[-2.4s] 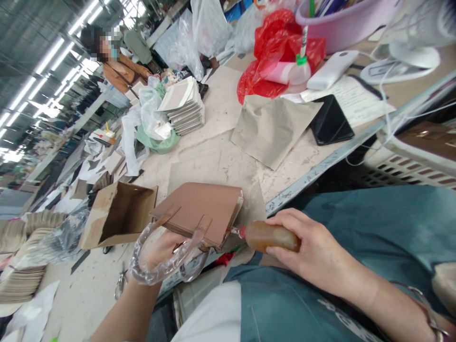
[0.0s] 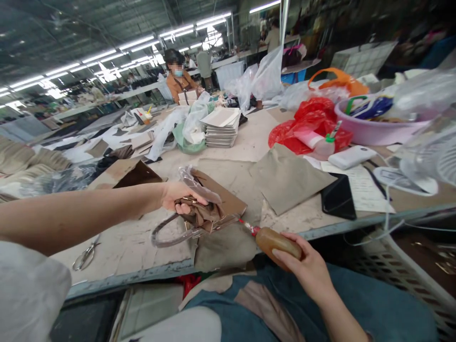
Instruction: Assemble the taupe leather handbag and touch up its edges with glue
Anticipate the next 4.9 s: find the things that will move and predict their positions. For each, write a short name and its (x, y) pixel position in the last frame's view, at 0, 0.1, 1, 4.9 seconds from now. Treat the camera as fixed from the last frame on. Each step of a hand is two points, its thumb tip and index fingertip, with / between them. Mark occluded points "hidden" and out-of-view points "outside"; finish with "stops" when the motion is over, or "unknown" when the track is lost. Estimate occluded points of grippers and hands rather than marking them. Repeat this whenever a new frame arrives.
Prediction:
taupe leather handbag: (210, 204) (210, 203) (207, 208) (228, 214)
amber glue bottle with red nozzle: (276, 245) (274, 239) (266, 239) (306, 267)
left hand: (206, 204)/(209, 208) (207, 205)/(211, 206) (206, 207)/(208, 212) (223, 200)/(224, 199)
right hand: (277, 250)/(281, 237) (275, 244)/(279, 232) (267, 245)/(267, 232) (304, 274)/(312, 256)

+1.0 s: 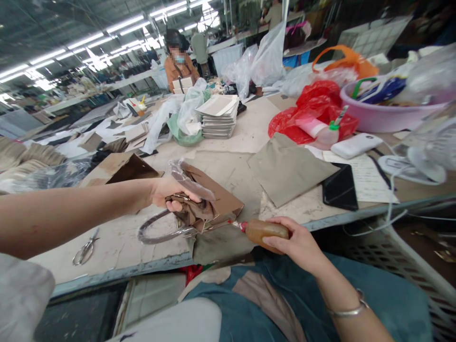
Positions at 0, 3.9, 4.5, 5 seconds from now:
taupe leather handbag: (203, 202) (226, 208) (201, 218) (198, 207)
amber glue bottle with red nozzle: (265, 233) (306, 260) (328, 233) (278, 203)
left hand: (202, 201)/(205, 206) (220, 194)/(221, 192) (196, 201)/(201, 206) (184, 198)/(193, 198)
right hand: (266, 239)/(266, 225) (303, 267)/(313, 249) (328, 242)/(312, 218) (267, 207)/(281, 193)

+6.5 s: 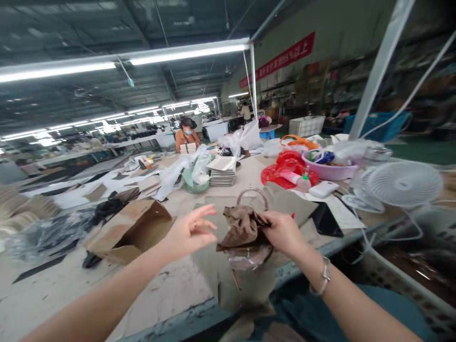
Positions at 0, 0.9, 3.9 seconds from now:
taupe leather handbag: (246, 236) (237, 247) (231, 256)
left hand: (219, 239)/(216, 206) (239, 230)/(242, 224) (233, 216)/(239, 216)
right hand: (267, 227)/(253, 224) (251, 233)/(248, 216) (280, 243)/(294, 225)

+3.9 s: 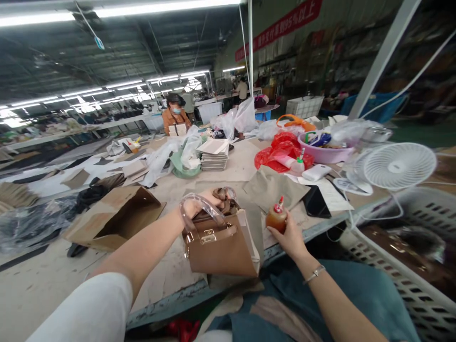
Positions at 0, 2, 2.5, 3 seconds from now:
amber glue bottle with red nozzle: (276, 219) (288, 223) (288, 226) (285, 229)
left hand: (222, 202)/(229, 201) (230, 209)/(238, 205) unknown
right hand: (270, 226)/(284, 209) (301, 227)/(284, 214) (302, 231)/(284, 217) (303, 235)/(283, 220)

